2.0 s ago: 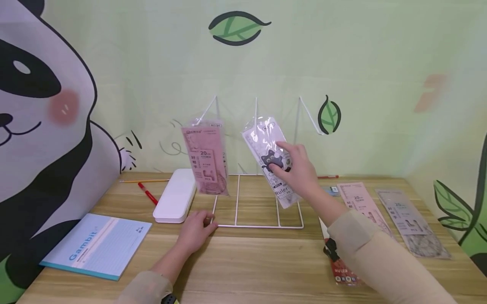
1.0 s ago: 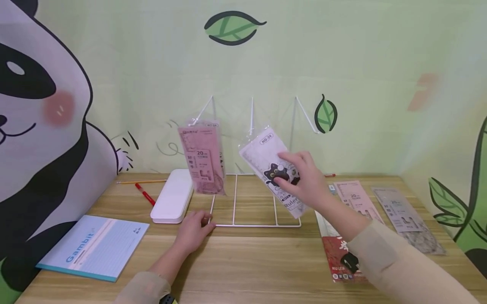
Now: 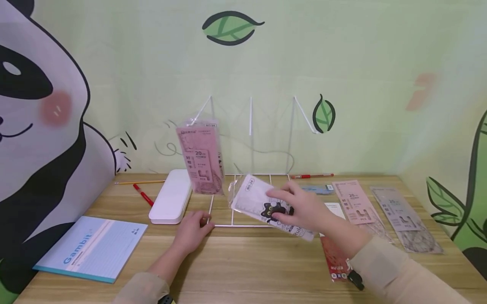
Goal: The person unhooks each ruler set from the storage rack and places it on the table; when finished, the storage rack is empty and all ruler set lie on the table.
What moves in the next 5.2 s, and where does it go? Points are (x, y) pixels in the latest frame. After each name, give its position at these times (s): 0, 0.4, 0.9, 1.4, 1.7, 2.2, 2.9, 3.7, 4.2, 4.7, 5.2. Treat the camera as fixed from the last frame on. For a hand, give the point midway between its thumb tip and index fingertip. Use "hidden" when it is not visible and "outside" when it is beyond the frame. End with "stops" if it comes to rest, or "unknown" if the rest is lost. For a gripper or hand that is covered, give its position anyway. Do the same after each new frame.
white ruler set with black cat print: (272, 209) (272, 229) (272, 238) (270, 240) stops
pink ruler set in clear sleeve: (201, 158) (201, 158) (201, 158) (201, 158) (201, 158) (201, 158) (201, 158) (201, 158) (201, 157) (211, 154) (220, 153)
right hand: (266, 201) (262, 220) (258, 230) (255, 232) (255, 234) (254, 231) (227, 189) (212, 175) (208, 175) (222, 168) (233, 162)

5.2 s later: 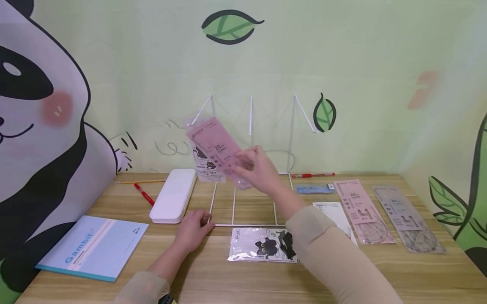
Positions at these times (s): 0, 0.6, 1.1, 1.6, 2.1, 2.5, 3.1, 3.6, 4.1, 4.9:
pink ruler set in clear sleeve: (220, 153) (227, 155) (224, 157) (231, 162) (260, 193) (268, 225) (273, 262) (273, 281) stops
right hand: (233, 161) (240, 155) (239, 156) (246, 162) (260, 183) (262, 211) (261, 245) (262, 262) (263, 266) (256, 228)

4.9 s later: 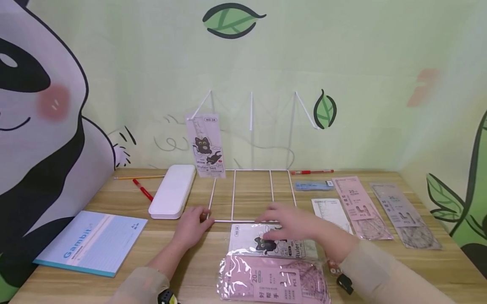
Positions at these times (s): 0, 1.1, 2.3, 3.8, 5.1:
white ruler set with black cat print: (206, 146) (205, 146) (225, 146) (223, 165) (311, 212)
right hand: (255, 224) (213, 160) (229, 143) (229, 157) (292, 191)

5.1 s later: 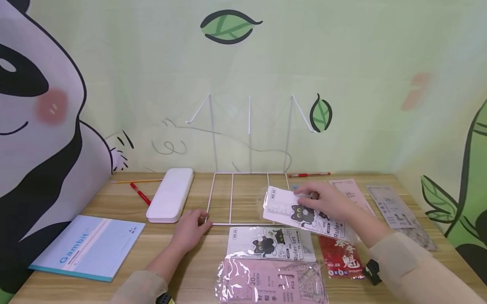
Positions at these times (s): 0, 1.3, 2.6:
white ruler set with black cat print: (308, 215) (398, 254) (416, 270)
right hand: (289, 193) (365, 229) (384, 251)

